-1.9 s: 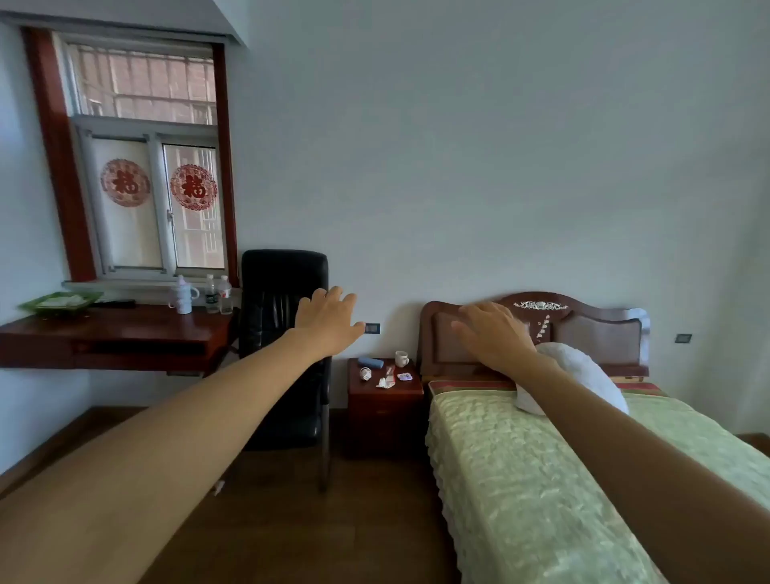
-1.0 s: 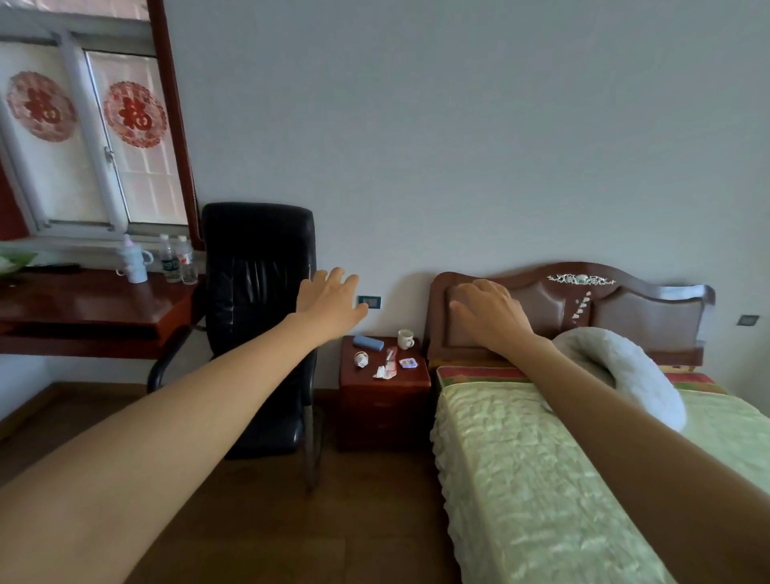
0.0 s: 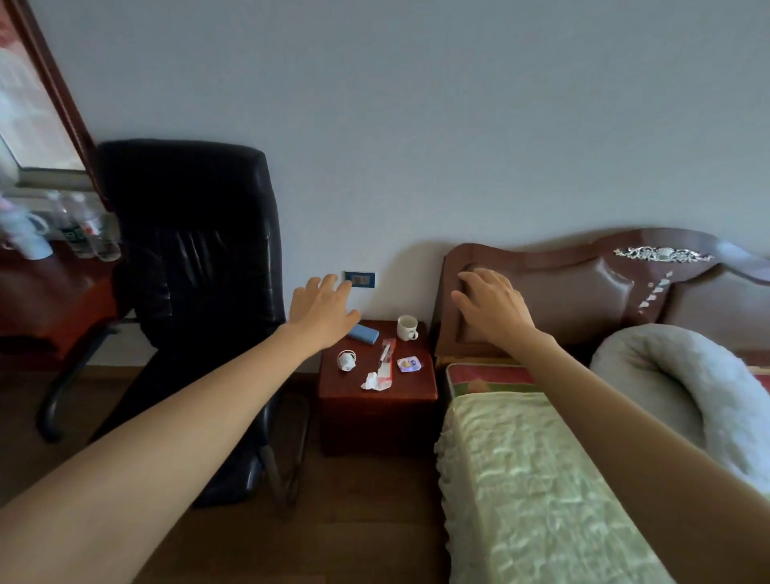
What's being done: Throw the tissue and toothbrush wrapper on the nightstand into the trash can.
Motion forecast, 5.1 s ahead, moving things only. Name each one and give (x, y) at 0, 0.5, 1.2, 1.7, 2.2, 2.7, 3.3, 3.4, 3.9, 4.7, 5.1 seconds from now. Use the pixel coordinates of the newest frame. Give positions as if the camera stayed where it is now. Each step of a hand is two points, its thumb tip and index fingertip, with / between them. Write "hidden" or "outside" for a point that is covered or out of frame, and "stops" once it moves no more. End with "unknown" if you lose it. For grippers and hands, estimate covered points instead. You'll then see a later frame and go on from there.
crumpled white tissue: (373, 382) (373, 382) (373, 382) (373, 382) (373, 382) (361, 379) (354, 381) (354, 381) (358, 355) (448, 394) outside
red toothbrush wrapper: (386, 359) (386, 359) (386, 359) (386, 359) (386, 359) (386, 359) (376, 356) (374, 356) (391, 342) (489, 449) outside
left hand: (357, 306)/(347, 278) (365, 304)/(356, 287) (363, 315)/(356, 306) (370, 352)/(360, 345) (371, 393)/(370, 373) (361, 386)/(359, 375) (349, 390)/(345, 377) (348, 390)/(344, 378) (351, 362)/(350, 349) (433, 398)/(447, 381) (478, 574)/(515, 563)
right hand: (458, 289)/(464, 271) (434, 284)/(438, 275) (410, 301)/(412, 294) (405, 332)/(403, 327) (398, 362)/(397, 359) (386, 365)/(392, 357) (372, 361)/(387, 347) (373, 358)/(381, 350) (391, 341)/(393, 335) (487, 450)/(492, 446) outside

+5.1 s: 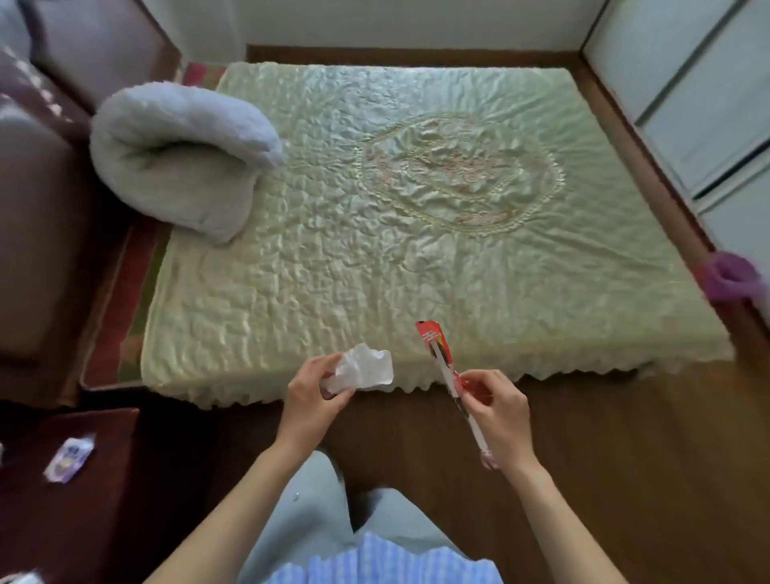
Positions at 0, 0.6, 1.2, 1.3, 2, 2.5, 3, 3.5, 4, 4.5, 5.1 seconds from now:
crumpled white tissue: (362, 368) (563, 321) outside outside outside outside outside outside outside (742, 270) (732, 266)
red toothbrush wrapper: (452, 383) (650, 398) outside outside outside outside outside outside outside outside (769, 268)
left hand: (353, 392)/(344, 355) (552, 328)/(559, 299) (764, 346)/outside outside outside outside outside outside outside (750, 268)/(738, 260) (756, 253)/(748, 246)
right hand: (458, 392)/(459, 381) (650, 405)/(661, 394) outside outside outside outside outside outside outside outside (768, 265)/(767, 265)

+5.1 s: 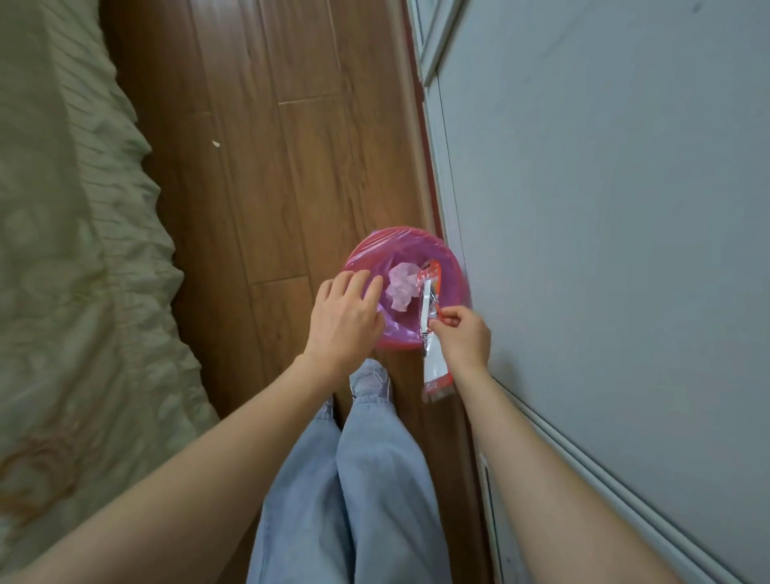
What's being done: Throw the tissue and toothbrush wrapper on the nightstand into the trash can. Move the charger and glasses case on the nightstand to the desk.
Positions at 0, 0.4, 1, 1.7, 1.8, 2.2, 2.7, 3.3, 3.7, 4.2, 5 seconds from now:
red toothbrush wrapper: (432, 328) (397, 305) hidden hidden hidden hidden hidden hidden hidden hidden hidden
left hand: (375, 309)/(373, 281) (331, 307)/(317, 279) outside unknown
right hand: (432, 320)/(436, 316) (412, 286)/(428, 275) outside/(51, 239) unknown

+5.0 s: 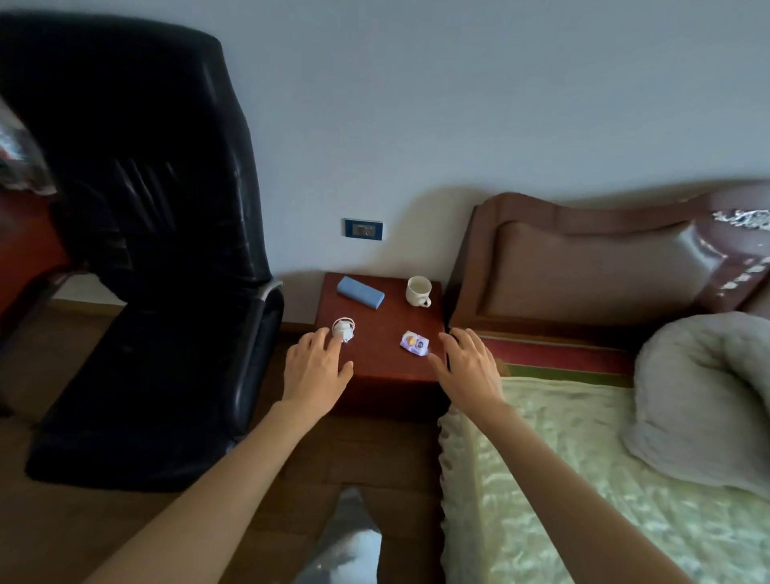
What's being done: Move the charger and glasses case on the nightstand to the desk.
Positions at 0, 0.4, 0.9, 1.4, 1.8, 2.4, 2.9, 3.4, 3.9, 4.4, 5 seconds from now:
blue glasses case: (361, 291) (361, 291) (361, 291) (361, 291) (363, 296) (343, 286) (328, 296) (325, 300) (352, 285) (394, 350) outside
white charger with coiled cable: (343, 330) (343, 330) (343, 330) (343, 330) (343, 330) (343, 330) (340, 331) (345, 326) (392, 311) (441, 464) outside
left hand: (350, 360)/(337, 330) (352, 302)/(344, 282) (364, 269)/(357, 256) (366, 295)/(368, 278) (356, 306)/(368, 289) (339, 297)/(338, 279) (325, 310)/(319, 290) (323, 313)/(317, 294) (342, 300)/(345, 277) (375, 368)/(392, 333) outside
right hand: (432, 353)/(444, 334) (415, 300)/(424, 289) (415, 281)/(421, 281) (405, 303)/(412, 306) (387, 325)/(394, 326) (355, 319)/(364, 318) (332, 340)/(345, 321) (339, 334)/(348, 321) (378, 315)/(396, 302) (417, 449)/(456, 453) outside

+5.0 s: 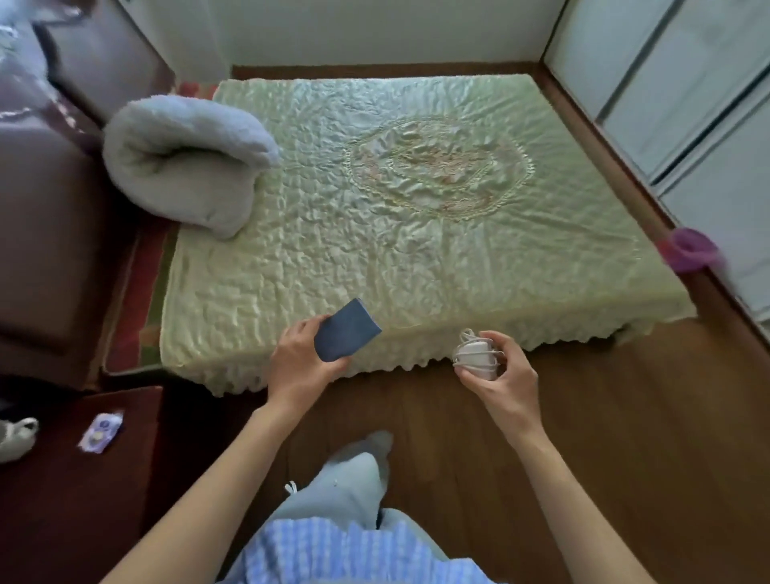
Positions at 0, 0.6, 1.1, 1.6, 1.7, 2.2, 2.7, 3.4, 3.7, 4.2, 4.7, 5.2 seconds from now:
blue glasses case: (345, 330) (638, 368) outside outside hidden hidden hidden hidden hidden hidden hidden hidden
white charger with coiled cable: (476, 356) (690, 508) outside hidden hidden hidden hidden hidden hidden hidden hidden hidden
left hand: (350, 358)/(328, 318) (616, 382)/(641, 345) outside unknown
right hand: (454, 372)/(476, 338) (650, 488)/(714, 502) outside unknown

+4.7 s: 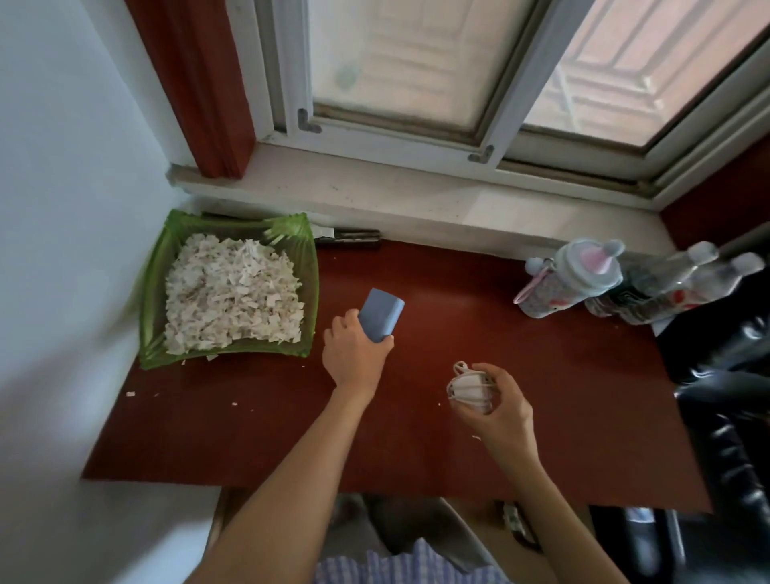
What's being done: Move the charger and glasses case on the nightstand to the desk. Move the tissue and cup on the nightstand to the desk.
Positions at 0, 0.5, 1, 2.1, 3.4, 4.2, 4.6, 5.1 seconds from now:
blue glasses case: (379, 315) (363, 292) (357, 292) (354, 313) (354, 313) (354, 313) hidden hidden
white charger with coiled cable: (472, 389) (493, 391) (496, 385) (399, 270) (405, 264) (405, 264) hidden hidden
left hand: (392, 338)/(356, 316) (382, 310)/(345, 299) (380, 309)/(338, 299) (372, 424)/(353, 396) (367, 424)/(355, 394) (519, 471)/(525, 438) outside outside
right hand: (452, 405)/(472, 370) (474, 403)/(495, 372) (478, 397)/(499, 366) (392, 286)/(398, 260) (410, 295)/(426, 263) (619, 561)/(646, 550) outside outside

